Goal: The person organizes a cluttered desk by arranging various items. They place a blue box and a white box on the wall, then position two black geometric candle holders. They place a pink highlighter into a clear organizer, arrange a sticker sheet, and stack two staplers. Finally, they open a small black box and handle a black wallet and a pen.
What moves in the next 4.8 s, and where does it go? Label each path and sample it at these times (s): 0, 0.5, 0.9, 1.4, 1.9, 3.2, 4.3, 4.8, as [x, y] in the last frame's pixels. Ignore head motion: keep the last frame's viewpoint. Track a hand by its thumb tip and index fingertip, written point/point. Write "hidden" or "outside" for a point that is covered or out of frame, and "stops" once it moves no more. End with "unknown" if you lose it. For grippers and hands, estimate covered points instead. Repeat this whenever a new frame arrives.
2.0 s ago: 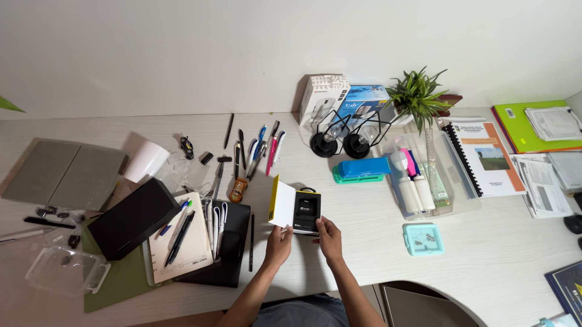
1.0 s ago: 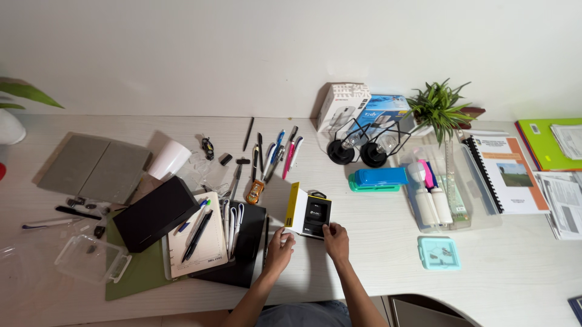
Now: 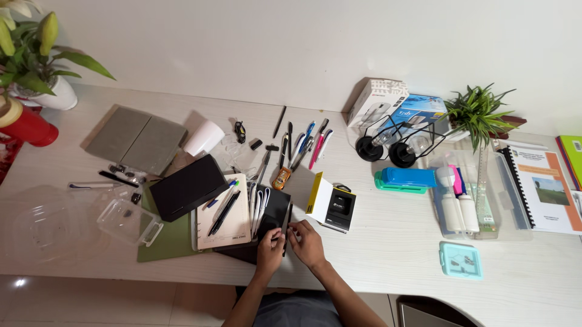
small black charging case: [269, 226] [272, 227] [272, 226] [272, 229] [275, 226] [281, 229] [271, 235] [273, 230]
left hand: [283, 236]/[281, 229] [271, 235]/[265, 229] [269, 238]/[260, 228] [269, 239]/[260, 229] [270, 236]/[262, 225] [274, 233]/[276, 228] [272, 237]/[274, 235] [272, 233]/[275, 230]
right hand: [290, 231]/[290, 225] [279, 239]/[285, 225] [276, 234]/[285, 219] [270, 246]/[274, 216] [271, 241]/[281, 217] [298, 218]/[286, 240] [278, 235]/[281, 232] [284, 221]/[281, 227]

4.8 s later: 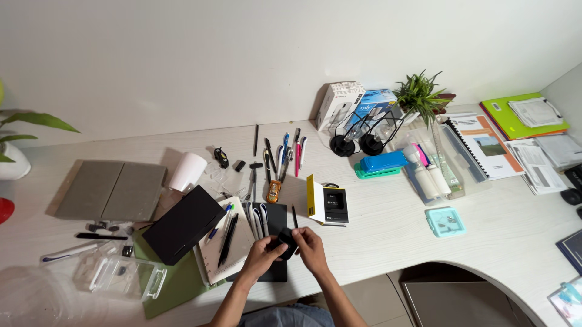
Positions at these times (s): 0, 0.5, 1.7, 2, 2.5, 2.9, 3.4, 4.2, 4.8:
left hand: [286, 245]/[285, 242] [278, 239]/[278, 234] [283, 239]/[271, 231] [282, 241]/[271, 227] [283, 241]/[272, 227] [278, 224]/[268, 213] [261, 189]/[255, 183] stops
right hand: [295, 231]/[292, 237] [293, 221]/[285, 232] [285, 228]/[288, 225] [286, 229]/[288, 227] [284, 227]/[287, 222] [280, 210]/[282, 206] [267, 178]/[268, 174] [264, 180]/[260, 171] [266, 180]/[261, 173]

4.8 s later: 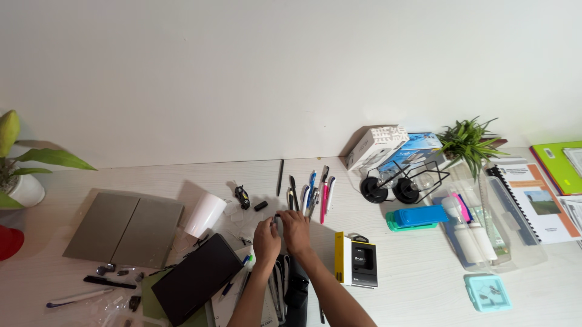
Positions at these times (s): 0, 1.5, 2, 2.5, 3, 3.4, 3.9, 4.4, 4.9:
small black wireless device: hidden [299, 270] [309, 278] [309, 283] [308, 290] [307, 293] [310, 293] hidden hidden
left hand: [275, 224]/[272, 218] [297, 275]/[296, 266] [304, 285]/[298, 275] [304, 302]/[295, 281] [299, 291]/[283, 280] [300, 293]/[286, 278] [300, 292]/[286, 273] [301, 293]/[294, 277] [300, 291]/[296, 274]
right hand: [284, 219]/[279, 211] [303, 271]/[303, 262] [316, 274]/[316, 267] [316, 277]/[315, 272] [312, 284]/[306, 276] [310, 284]/[304, 280] [314, 283]/[307, 280] [307, 281]/[305, 280] [306, 279]/[305, 277]

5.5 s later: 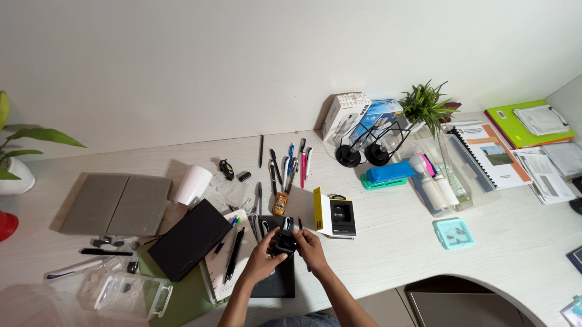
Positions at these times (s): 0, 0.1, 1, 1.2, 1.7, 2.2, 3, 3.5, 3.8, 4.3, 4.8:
small black charging case: [285, 242] [284, 243] [279, 240] [280, 241] [280, 244] [279, 244] [276, 241] [275, 241] [273, 240] [267, 236] [250, 228]
left hand: [286, 256]/[277, 227] [285, 258]/[278, 226] [282, 252]/[273, 225] [282, 253]/[272, 226] [285, 256]/[276, 229] [284, 255]/[275, 228] [281, 252]/[271, 226] [280, 253]/[270, 226] [278, 252]/[268, 227] [272, 247]/[261, 225] [255, 233]/[239, 218]
right hand: [296, 229]/[293, 241] [294, 230]/[293, 242] [297, 239]/[297, 230] [298, 234]/[299, 226] [289, 238]/[289, 229] [288, 240]/[287, 232] [283, 244]/[281, 236] [284, 243]/[280, 236] [284, 243]/[279, 236] [278, 239]/[278, 232] [266, 200]/[265, 195]

